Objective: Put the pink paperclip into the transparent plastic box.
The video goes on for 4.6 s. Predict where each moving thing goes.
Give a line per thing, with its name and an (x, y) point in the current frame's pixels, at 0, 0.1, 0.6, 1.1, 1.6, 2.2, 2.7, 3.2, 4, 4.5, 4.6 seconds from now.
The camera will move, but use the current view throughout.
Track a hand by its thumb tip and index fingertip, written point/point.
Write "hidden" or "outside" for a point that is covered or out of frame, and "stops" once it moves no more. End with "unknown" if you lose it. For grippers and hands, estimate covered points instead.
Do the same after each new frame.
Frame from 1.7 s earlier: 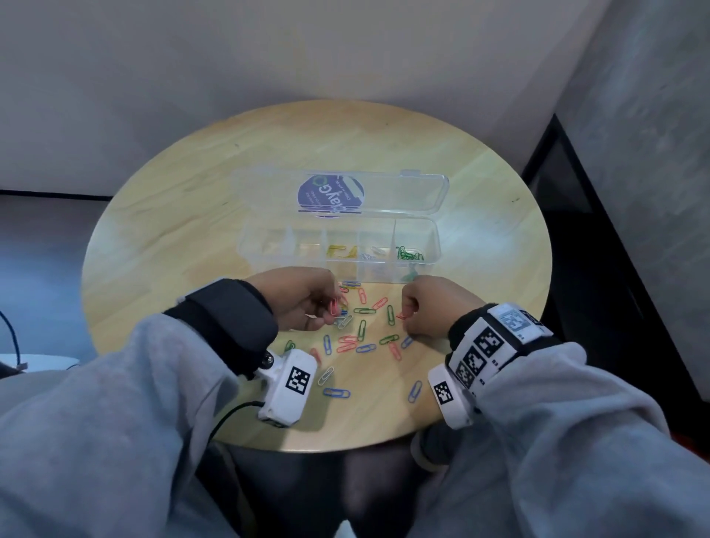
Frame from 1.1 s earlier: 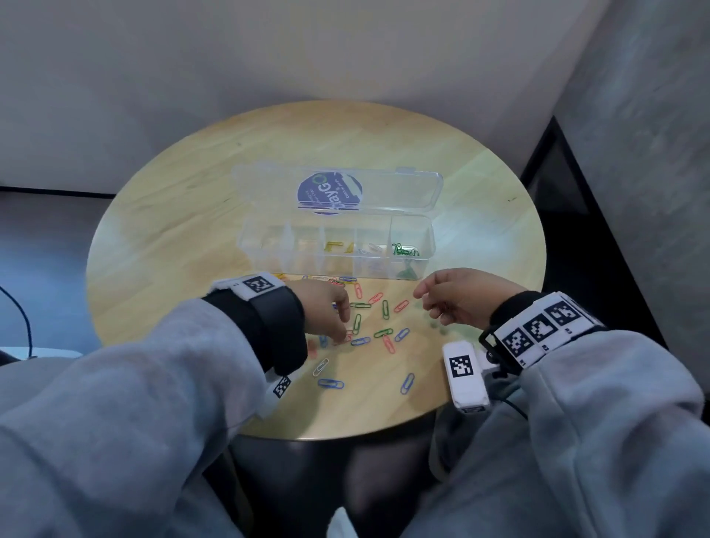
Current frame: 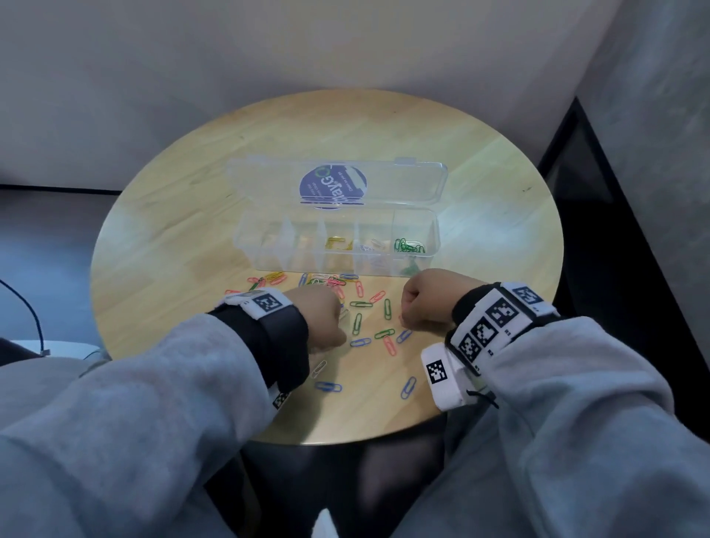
bunch of pink paperclips: hidden hidden (414, 303) hidden hidden (400, 307) hidden hidden hidden hidden hidden
left hand: (333, 333)/(331, 338) (328, 327)/(330, 336) (319, 284)/(336, 284) (331, 294)/(324, 317) (316, 349)/(317, 340) (305, 342)/(303, 346) (314, 283)/(311, 275) (340, 290)/(364, 276) (351, 307)/(348, 308) (336, 289)/(328, 278) (326, 287)/(320, 275)
right hand: (413, 319)/(414, 319) (408, 314)/(412, 311) (401, 297)/(397, 297) (386, 346)/(394, 339) (393, 339)/(397, 342) (393, 296)/(394, 292) (377, 300)/(372, 294) (394, 300)/(384, 301) (420, 311)/(421, 311) (393, 335)/(386, 325) (395, 336)/(384, 328)

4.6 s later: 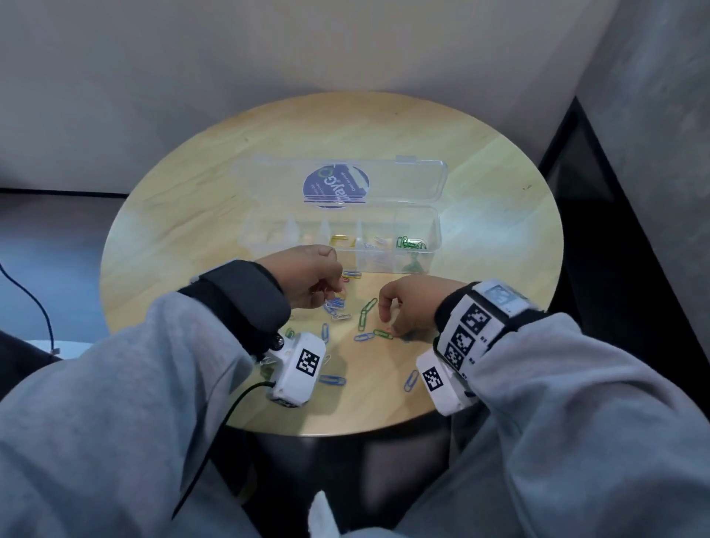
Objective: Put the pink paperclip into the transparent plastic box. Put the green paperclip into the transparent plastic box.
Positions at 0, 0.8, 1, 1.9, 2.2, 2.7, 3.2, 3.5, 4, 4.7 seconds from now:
bunch of pink paperclips: hidden (288, 283) (290, 281) (274, 217) (286, 233) hidden hidden hidden hidden hidden
bunch of pink paperclips: hidden hidden (403, 297) (308, 212) (299, 234) hidden hidden hidden hidden hidden
left hand: (330, 282)/(324, 271) (300, 268)/(314, 264) (298, 269)/(312, 263) (275, 164)/(300, 196) (283, 167)/(305, 186) (351, 311)/(364, 285) (369, 321)/(376, 295) (366, 313)/(365, 300) (359, 309)/(361, 305) (356, 313)/(361, 313)
right hand: (398, 330)/(387, 323) (397, 312)/(398, 320) (392, 293)/(395, 292) (315, 203)/(301, 196) (323, 195)/(307, 191) (415, 312)/(412, 305) (417, 323)/(418, 324) (417, 322)/(418, 323) (416, 306)/(404, 310) (376, 335)/(391, 326)

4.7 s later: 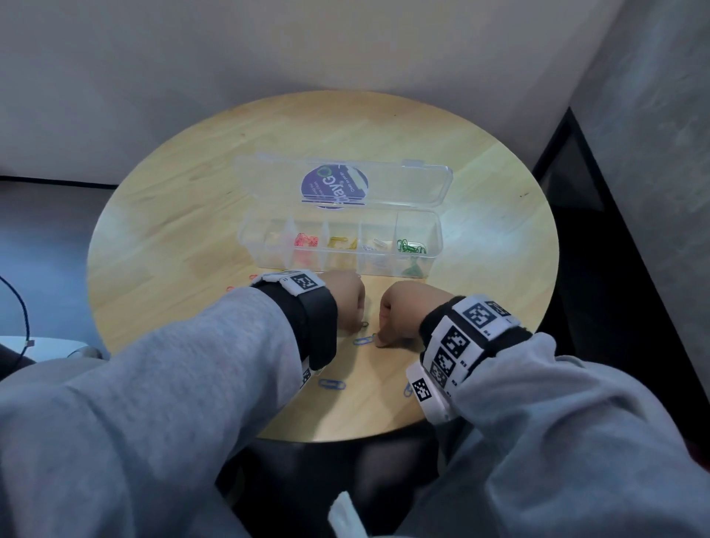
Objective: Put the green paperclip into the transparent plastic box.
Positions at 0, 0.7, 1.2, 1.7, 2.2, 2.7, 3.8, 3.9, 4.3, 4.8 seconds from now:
bunch of green paperclips: hidden (264, 284) (216, 314) hidden hidden hidden (252, 296) (256, 295) (287, 264) (394, 221)
bunch of green paperclips: hidden (392, 317) (354, 309) hidden hidden hidden (342, 309) (343, 307) (398, 255) (413, 247)
left hand: (356, 316)/(360, 316) (274, 268)/(286, 267) (240, 292)/(228, 300) (261, 362)/(272, 353) (262, 372)/(271, 367) (265, 355)/(264, 357) (255, 272)/(279, 273) (257, 262)/(281, 273) (273, 212)/(311, 237) (400, 166)/(422, 201)
right hand: (375, 338)/(390, 330) (379, 316)/(382, 308) (336, 299)/(331, 305) (293, 343)/(281, 337) (307, 340)/(311, 336) (327, 333)/(327, 325) (335, 291)/(320, 298) (338, 290)/(313, 296) (410, 269)/(375, 239) (436, 224)/(425, 207)

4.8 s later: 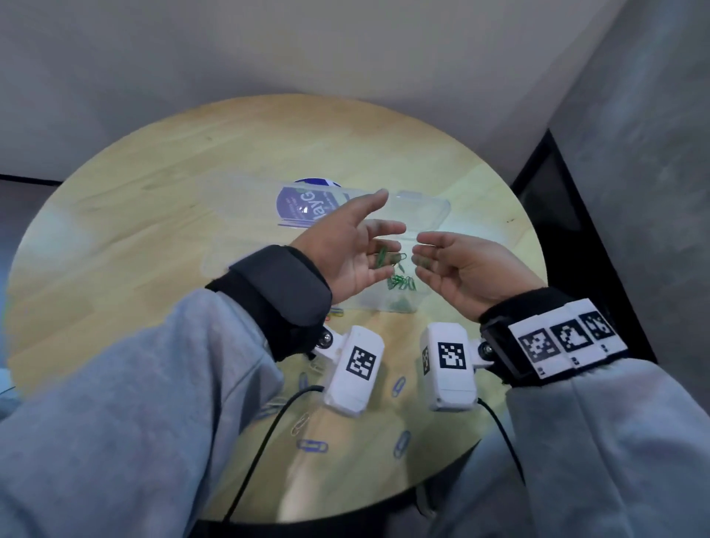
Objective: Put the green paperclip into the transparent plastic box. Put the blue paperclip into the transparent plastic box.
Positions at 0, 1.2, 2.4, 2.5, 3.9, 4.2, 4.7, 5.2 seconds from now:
left hand: (391, 196)/(414, 235) (321, 447)/(328, 410) (345, 371)/(334, 369) (341, 354)/(328, 354) (294, 381)/(307, 374) (299, 383)/(297, 379) (261, 346)/(246, 327) (263, 332)/(266, 339)
right hand: (427, 258)/(415, 238) (407, 449)/(397, 381) (394, 418)/(401, 430) (393, 410)/(397, 420) (345, 335)/(342, 326) (355, 342)/(354, 340) (354, 342)/(355, 349) (344, 337)/(321, 349)

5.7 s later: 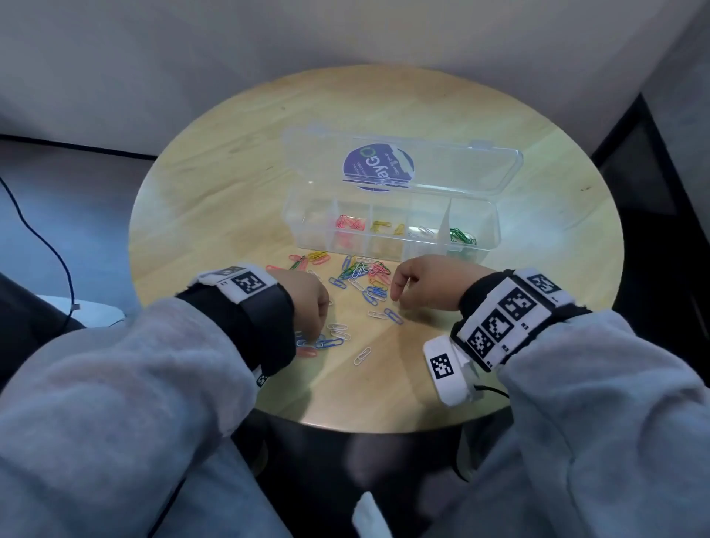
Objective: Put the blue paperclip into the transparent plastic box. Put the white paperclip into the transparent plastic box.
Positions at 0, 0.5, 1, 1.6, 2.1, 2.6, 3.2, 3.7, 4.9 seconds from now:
bunch of blue paperclips: (309, 275) (309, 274) (309, 273) hidden hidden (307, 288) (305, 271) (279, 217) (307, 218)
bunch of blue paperclips: (415, 294) (414, 296) (412, 298) hidden hidden (392, 281) (386, 283) (379, 233) (316, 219)
left hand: (314, 332)/(322, 327) (321, 327)/(320, 321) (327, 264)/(344, 260) (331, 319)/(327, 311) (327, 340)/(332, 338) (327, 288)/(317, 276) (322, 250)/(337, 251) (272, 171)/(304, 189) (320, 295)/(330, 279)
right hand: (400, 297)/(392, 298) (402, 318)/(402, 320) (393, 294)/(377, 284) (387, 291)/(377, 290) (388, 299)/(391, 300) (389, 282)/(386, 273) (380, 275)/(361, 271) (396, 243)/(360, 219) (397, 306)/(396, 290)

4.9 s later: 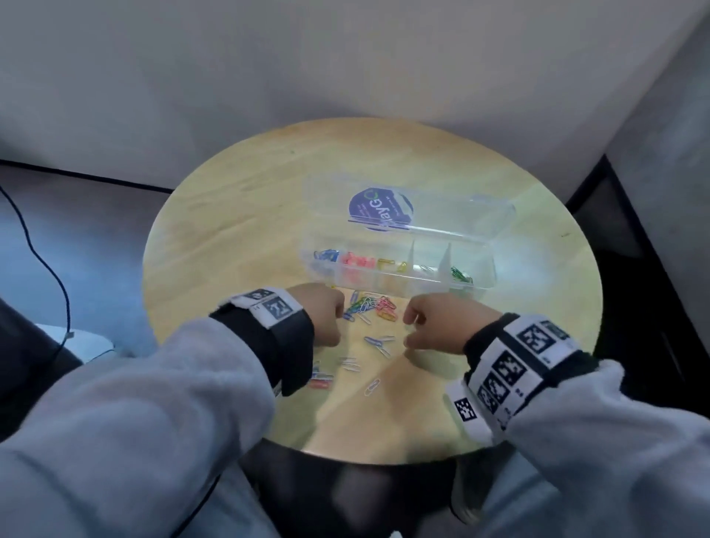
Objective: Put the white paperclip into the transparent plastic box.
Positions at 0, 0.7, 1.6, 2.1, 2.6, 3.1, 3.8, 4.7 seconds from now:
bunch of white paperclips: hidden hidden hidden (331, 312) (346, 318) (326, 312) hidden hidden
white paperclip: (383, 353) hidden (401, 333) (388, 360) hidden hidden hidden hidden
left hand: (333, 327)/(341, 312) (350, 367)/(345, 333) (352, 350)/(354, 351) (333, 301)/(343, 307) (340, 320)/(337, 315) (311, 309)/(326, 308) (321, 379)/(306, 362) (327, 333)/(322, 320)
right hand: (406, 339)/(403, 324) (385, 349)/(388, 339) (405, 339)/(396, 337) (386, 355)/(384, 354) (377, 391)/(369, 388) (385, 376)/(388, 377) (380, 322)/(366, 322) (387, 328)/(366, 316)

